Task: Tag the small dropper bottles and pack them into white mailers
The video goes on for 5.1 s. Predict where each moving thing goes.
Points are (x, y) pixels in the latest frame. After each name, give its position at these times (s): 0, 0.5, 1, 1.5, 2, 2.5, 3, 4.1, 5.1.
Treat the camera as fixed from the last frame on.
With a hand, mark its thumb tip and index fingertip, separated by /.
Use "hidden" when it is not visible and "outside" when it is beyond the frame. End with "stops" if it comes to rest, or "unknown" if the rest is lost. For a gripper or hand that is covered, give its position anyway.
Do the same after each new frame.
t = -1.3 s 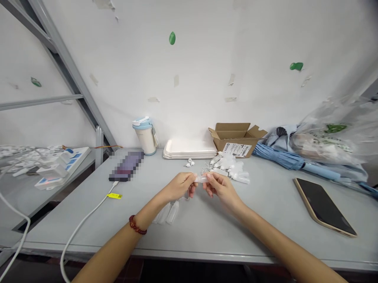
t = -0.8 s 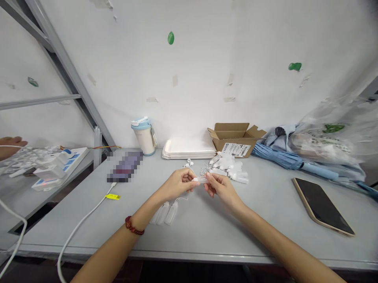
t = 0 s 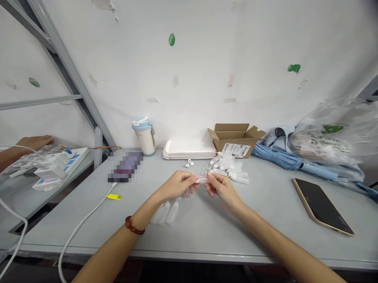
small translucent dropper bottle: (201, 180) (202, 178) (201, 178) (207, 170) hidden hidden hidden hidden hidden
small translucent dropper bottle: (172, 214) (172, 214) (172, 214) (172, 214) (172, 214) (172, 212) (190, 196) (196, 178) (199, 181)
small white bottle cap: (187, 165) (187, 165) (187, 165) (187, 165) (189, 165) (180, 171) (177, 171) (188, 175) (193, 177)
left hand: (200, 177)/(198, 188) (197, 175)/(193, 185) (199, 178)/(197, 184) (182, 173)/(185, 166) (187, 173)/(193, 167) (181, 173)/(186, 172) (177, 172)/(182, 167) (188, 175)/(191, 174) (194, 175)/(195, 178)
right hand: (207, 172)/(206, 186) (207, 179)/(202, 176) (207, 175)/(205, 179) (211, 172)/(208, 167) (205, 183)/(199, 180) (173, 238)/(168, 221) (187, 204)/(188, 203) (204, 178)/(203, 180) (202, 176)/(203, 181)

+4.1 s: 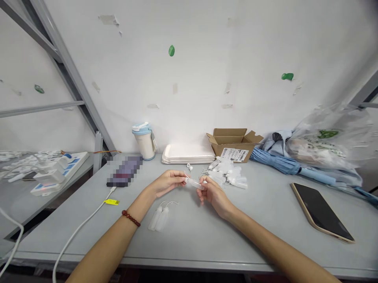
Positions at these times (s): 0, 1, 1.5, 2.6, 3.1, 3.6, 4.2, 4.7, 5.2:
left hand: (187, 180)/(190, 179) (192, 180)/(194, 183) (193, 180)/(192, 183) (195, 183)/(194, 185) (196, 181)/(193, 190) (194, 177)/(193, 189) (196, 184)/(194, 191) (196, 180)/(193, 193) (196, 181)/(192, 195)
right hand: (202, 183)/(202, 185) (201, 181)/(201, 185) (197, 188)/(199, 182) (202, 180)/(203, 190) (204, 178)/(204, 190) (201, 181)/(200, 180) (204, 181)/(206, 190) (204, 180)/(202, 185) (202, 181)/(209, 195)

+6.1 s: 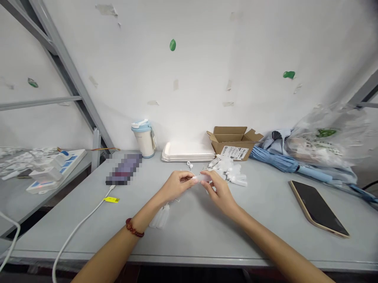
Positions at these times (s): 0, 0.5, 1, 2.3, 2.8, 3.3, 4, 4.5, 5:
small translucent dropper bottle: (202, 178) (201, 181) (209, 171) hidden hidden hidden hidden hidden hidden
small translucent dropper bottle: (164, 217) (164, 217) (164, 217) (172, 209) (189, 192) (189, 183) (194, 178) stops
small white bottle cap: (189, 163) (189, 163) (189, 163) (183, 173) (182, 172) (186, 173) (187, 173) (188, 173) hidden
left hand: (198, 179)/(196, 186) (197, 179)/(191, 189) (189, 173)/(190, 179) (184, 175)/(186, 171) (183, 174)/(184, 175) (188, 174)/(190, 171) (188, 174)/(189, 176) (190, 176)/(191, 171) (192, 174)/(189, 182)
right hand: (203, 181)/(200, 173) (203, 183)/(199, 181) (209, 170)/(206, 170) (170, 227)/(170, 223) (184, 198)/(186, 200) (190, 190)/(186, 191) (200, 177)/(199, 178) (201, 170)/(200, 177) (201, 169)/(199, 177)

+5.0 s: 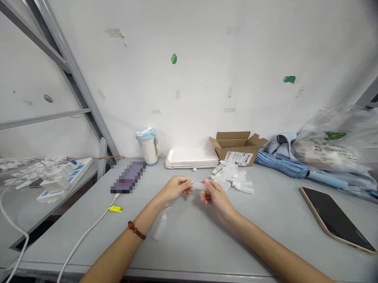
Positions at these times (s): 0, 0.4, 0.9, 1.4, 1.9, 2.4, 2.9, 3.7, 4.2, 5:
left hand: (196, 183)/(193, 191) (197, 184)/(198, 185) (198, 187)/(197, 184) (196, 182)/(194, 191) (194, 177)/(193, 189) (198, 183)/(196, 192) (199, 186)/(196, 196) (198, 181)/(196, 197) (204, 194)/(200, 198) (201, 191)/(197, 202)
right hand: (204, 177)/(202, 186) (206, 176)/(203, 185) (202, 183)/(202, 192) (204, 180)/(207, 194) (204, 181)/(202, 186) (205, 179)/(205, 188) (205, 178)/(210, 191) (205, 181)/(203, 183) (210, 176)/(206, 184) (204, 181)/(210, 195)

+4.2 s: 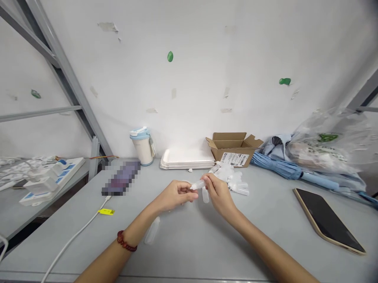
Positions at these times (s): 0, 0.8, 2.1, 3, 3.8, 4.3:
small translucent dropper bottle: (199, 185) (196, 192) hidden hidden hidden hidden
small translucent dropper bottle: (152, 231) (152, 231) (153, 232) (193, 196) (193, 190) (194, 193)
small white bottle cap: (190, 170) (190, 170) (192, 171) (182, 178) (186, 184) (187, 185)
left hand: (198, 195)/(195, 200) (195, 192)/(191, 203) (192, 176)/(193, 170) (184, 179)/(182, 181) (188, 187)/(189, 188) (188, 189)/(190, 189)
right hand: (205, 177)/(202, 185) (200, 182)/(205, 197) (155, 267)/(153, 238) (192, 206)/(189, 205) (196, 202)/(193, 204) (197, 202)/(197, 204)

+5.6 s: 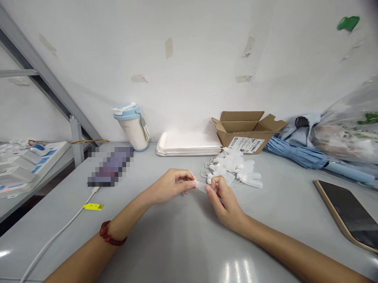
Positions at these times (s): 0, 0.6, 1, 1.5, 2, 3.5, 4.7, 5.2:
small translucent dropper bottle: (201, 186) (204, 182) (204, 183) (206, 181) (203, 182) (206, 185) (208, 179) (209, 180)
left hand: (198, 183)/(198, 186) (196, 176)/(193, 190) (198, 182)/(198, 188) (198, 177)/(195, 192) (199, 182)/(199, 188) (202, 183)/(197, 197) (188, 176)/(192, 183) (192, 176)/(193, 183)
right hand: (208, 187)/(212, 192) (206, 187)/(205, 182) (207, 183)/(206, 187) (204, 186)/(204, 181) (206, 182)/(203, 186) (209, 186)/(203, 190) (211, 179)/(206, 180) (211, 181)/(206, 181)

